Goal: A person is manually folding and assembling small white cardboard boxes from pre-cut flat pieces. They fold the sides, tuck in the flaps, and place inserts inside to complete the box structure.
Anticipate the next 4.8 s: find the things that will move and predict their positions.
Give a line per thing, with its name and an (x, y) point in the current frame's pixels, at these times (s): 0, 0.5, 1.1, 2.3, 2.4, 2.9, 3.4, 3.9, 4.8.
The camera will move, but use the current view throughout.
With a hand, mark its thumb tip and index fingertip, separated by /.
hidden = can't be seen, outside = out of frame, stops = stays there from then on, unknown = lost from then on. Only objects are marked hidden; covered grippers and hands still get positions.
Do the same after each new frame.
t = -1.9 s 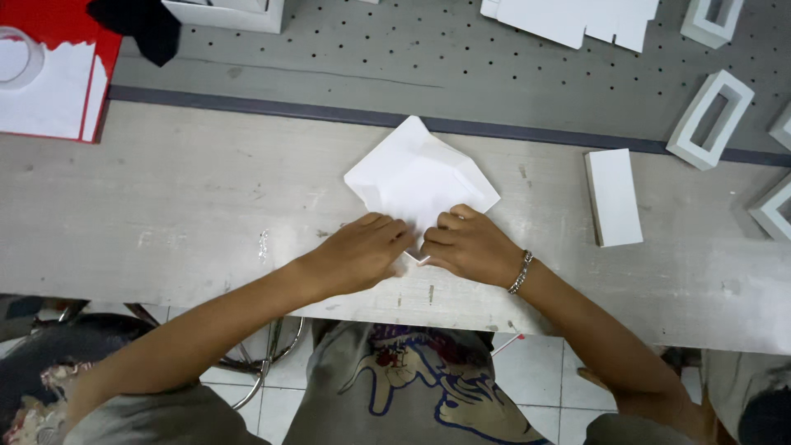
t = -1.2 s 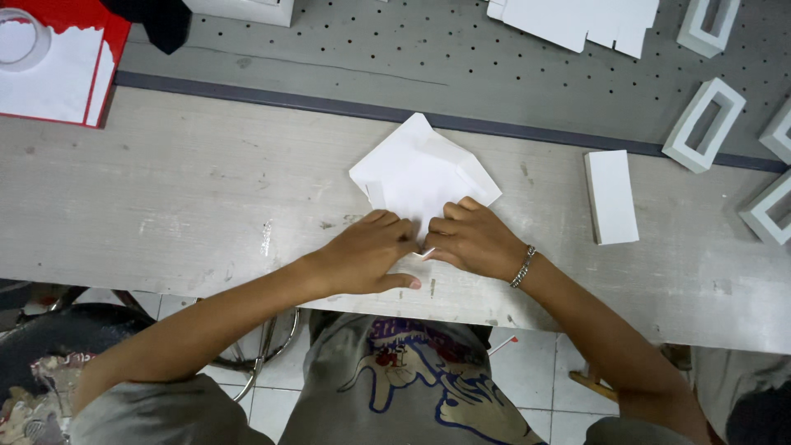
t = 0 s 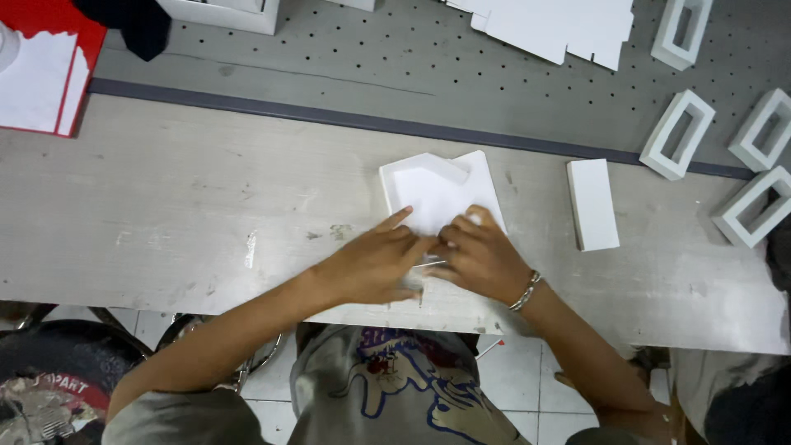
white cardboard box: (441, 206) (443, 237) (432, 235) (432, 232) (431, 233) (437, 212) (436, 201) (438, 200) (431, 198)
left hand: (415, 293)/(434, 247) (403, 271)/(402, 253) (406, 227)/(425, 229) (380, 254)/(416, 232) (377, 254)/(417, 233) (382, 237)/(416, 225) (394, 229)/(402, 194) (398, 230)/(402, 217) (416, 226)/(417, 220)
right hand: (424, 268)/(436, 253) (494, 256)/(473, 234) (446, 228)/(447, 225) (463, 303)/(445, 224) (470, 308)/(441, 226) (467, 243)/(448, 230) (460, 212)/(488, 197) (452, 230)/(453, 213) (442, 235)/(451, 229)

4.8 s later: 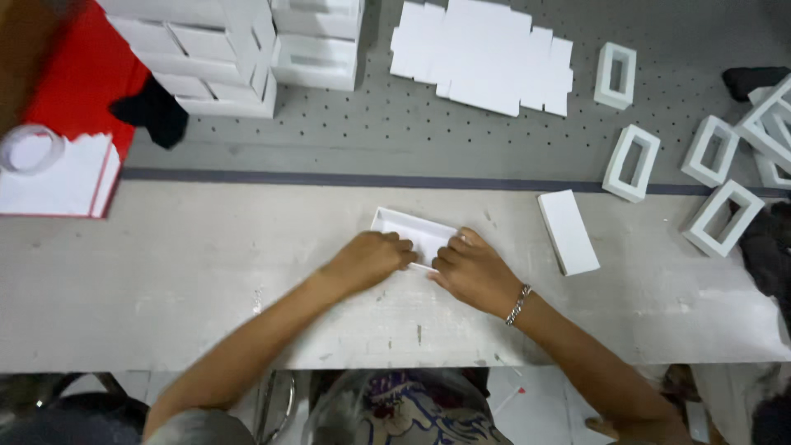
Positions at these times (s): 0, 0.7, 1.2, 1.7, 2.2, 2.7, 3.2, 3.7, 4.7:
white cardboard box: (417, 240) (405, 240) (407, 236) (403, 236) (420, 243) (421, 246) (416, 238) (413, 239) (410, 223)
left hand: (406, 267)/(406, 262) (407, 270)/(409, 273) (413, 277)/(407, 266) (413, 277)/(407, 266) (383, 287)/(382, 267) (390, 271)/(389, 275) (396, 316)/(394, 286) (403, 312)/(395, 280) (376, 247)/(374, 193)
right hand: (430, 272)/(438, 266) (446, 279)/(435, 274) (439, 283)/(431, 279) (417, 289)/(417, 274) (399, 287)/(408, 275) (398, 295)/(410, 284) (402, 283)/(411, 273) (400, 284)/(408, 272) (433, 257)/(442, 199)

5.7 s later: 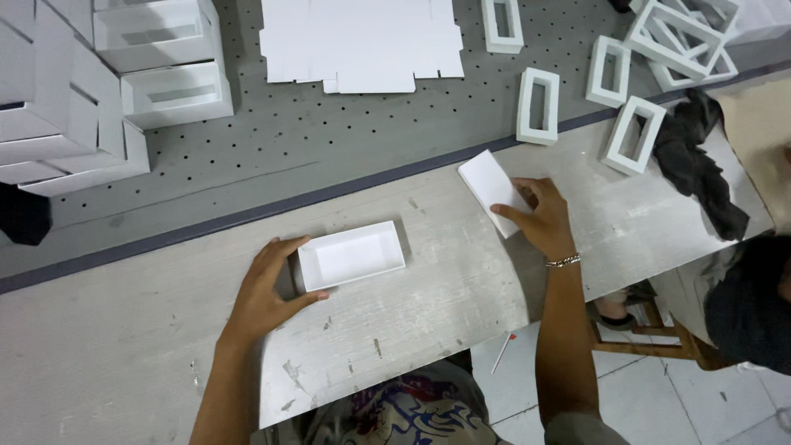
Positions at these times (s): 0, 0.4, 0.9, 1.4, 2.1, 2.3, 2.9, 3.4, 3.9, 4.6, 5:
white cardboard box: (352, 256) (354, 259) (357, 261) (400, 276) (398, 274) (395, 274) (391, 270) (386, 273) (385, 272) (390, 275) (381, 282)
white rectangular card insert: (497, 192) (519, 180) (519, 173) (417, 263) (401, 273) (397, 272) (396, 267) (391, 273) (390, 272) (389, 277) (368, 281)
left hand: (325, 299)/(308, 239) (328, 300)/(312, 240) (328, 301)/(313, 243) (371, 321)/(358, 260) (370, 318)/(359, 261) (375, 306)/(376, 295) (412, 291)/(410, 280) (397, 276)/(422, 276) (404, 286)/(419, 284) (379, 320)/(382, 289) (358, 326)/(348, 295)
right hand: (492, 208)/(512, 184) (524, 190)/(534, 188) (536, 192)/(547, 192) (450, 247)/(459, 264) (419, 258)/(441, 274) (414, 261)/(437, 276) (431, 259)/(426, 245) (430, 259)/(423, 250) (430, 261)/(424, 249) (477, 235)/(474, 218) (591, 161)/(613, 161)

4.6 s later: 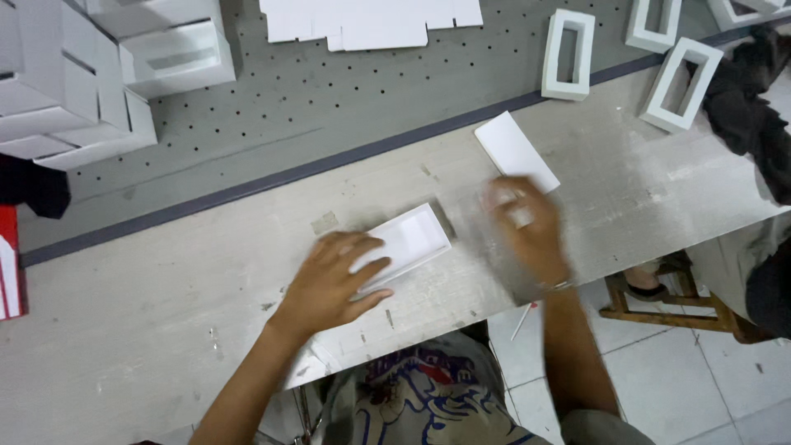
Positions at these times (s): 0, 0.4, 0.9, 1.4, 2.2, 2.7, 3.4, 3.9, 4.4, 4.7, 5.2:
white cardboard box: (398, 247) (389, 255) (379, 250) (359, 255) (358, 264) (352, 264) (358, 259) (361, 255) (360, 258) (330, 244) (219, 129)
white rectangular card insert: (399, 248) (376, 253) (376, 253) (376, 253) (376, 253) (376, 253) (376, 253) (376, 253) (376, 253) (341, 241) (234, 138)
white foam frame insert: (681, 84) (668, 85) (547, 153) (367, 259) (359, 257) (353, 262) (358, 258) (361, 254) (360, 259) (330, 245) (221, 132)
left hand: (388, 293)/(390, 262) (366, 299)/(355, 268) (351, 285)/(335, 238) (350, 299)/(321, 243) (342, 302)/(314, 242) (327, 287)/(316, 244) (330, 277)/(331, 254) (329, 262)/(336, 254) (369, 302)/(352, 257) (320, 277)/(319, 269) (226, 166)/(176, 148)
right hand: (490, 203)/(487, 185) (625, 117)/(650, 116) (625, 172)/(571, 176) (413, 265)/(411, 213) (404, 270)/(392, 216) (398, 269)/(385, 222) (402, 267)/(384, 245) (400, 263)/(388, 245) (386, 262)/(376, 247) (374, 258)/(361, 238) (270, 139)/(261, 124)

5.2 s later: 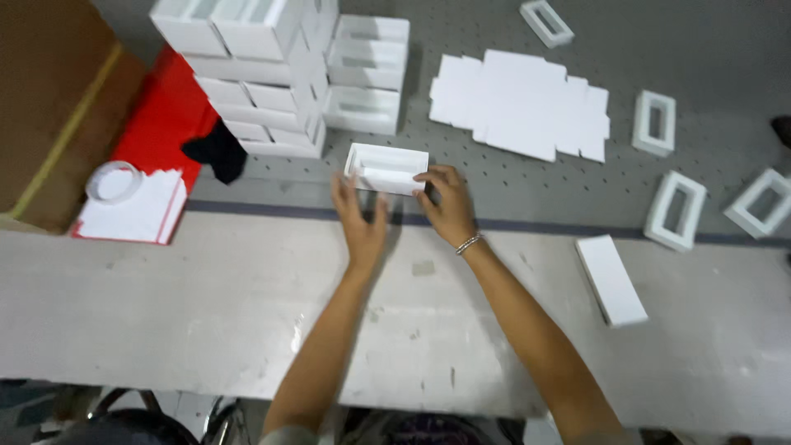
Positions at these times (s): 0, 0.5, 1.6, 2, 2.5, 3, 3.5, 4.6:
white cardboard box: (387, 169) (349, 133) (362, 158) stops
white rectangular card insert: (387, 179) (357, 148) (355, 148) (355, 148) hidden hidden hidden hidden
white foam frame insert: (387, 172) (356, 143) (356, 147) (356, 147) (356, 147) (356, 147) (356, 147) hidden
flat white die-cut box blank: (519, 105) (519, 105) (509, 110) (564, 58) (483, 203) (429, 279) (437, 286) (439, 271)
left hand: (383, 197)/(356, 171) (379, 197)/(358, 175) (378, 199)/(369, 187) (386, 198)/(381, 188) (406, 207)/(392, 185) (390, 323)/(386, 329) (419, 382)/(424, 314) (421, 308)/(436, 301)
right hand: (417, 190)/(416, 177) (388, 171)/(388, 144) (506, 158)/(501, 149) (599, 130)/(598, 126) (590, 176)/(581, 173) (456, 378)/(441, 321) (493, 334)/(460, 310) (469, 309)/(462, 296)

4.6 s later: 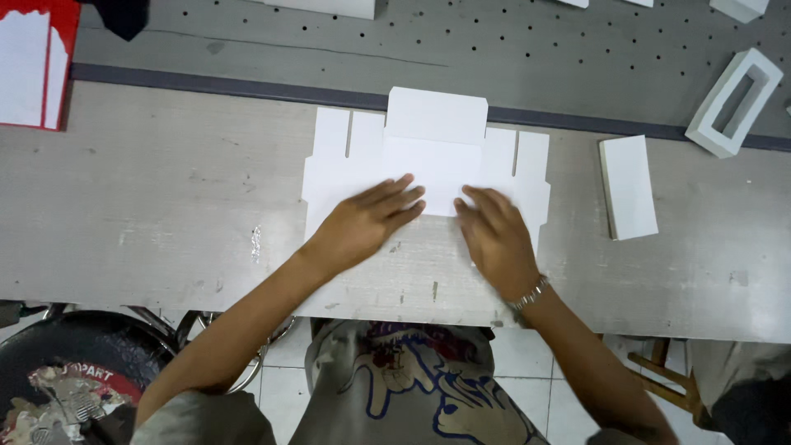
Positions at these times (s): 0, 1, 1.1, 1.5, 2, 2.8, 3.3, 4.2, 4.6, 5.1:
flat white die-cut box blank: (429, 179) (431, 193) (428, 198) (429, 193) (426, 182) (420, 186) stops
left hand: (403, 218)/(421, 210) (383, 236)/(399, 233) (377, 258)/(395, 251) (380, 262)/(394, 256) (405, 253)/(426, 242) (413, 313)/(411, 239) (415, 261)/(410, 217) (403, 221)/(419, 167) (435, 245)/(431, 169) (446, 261)/(428, 164)
right hand: (460, 218)/(453, 202) (474, 246)/(464, 237) (467, 271)/(456, 254) (470, 266)/(451, 241) (459, 237)/(448, 228) (433, 296)/(453, 229) (445, 247)/(445, 208) (456, 206)/(453, 166) (443, 203)/(440, 151) (405, 229)/(427, 150)

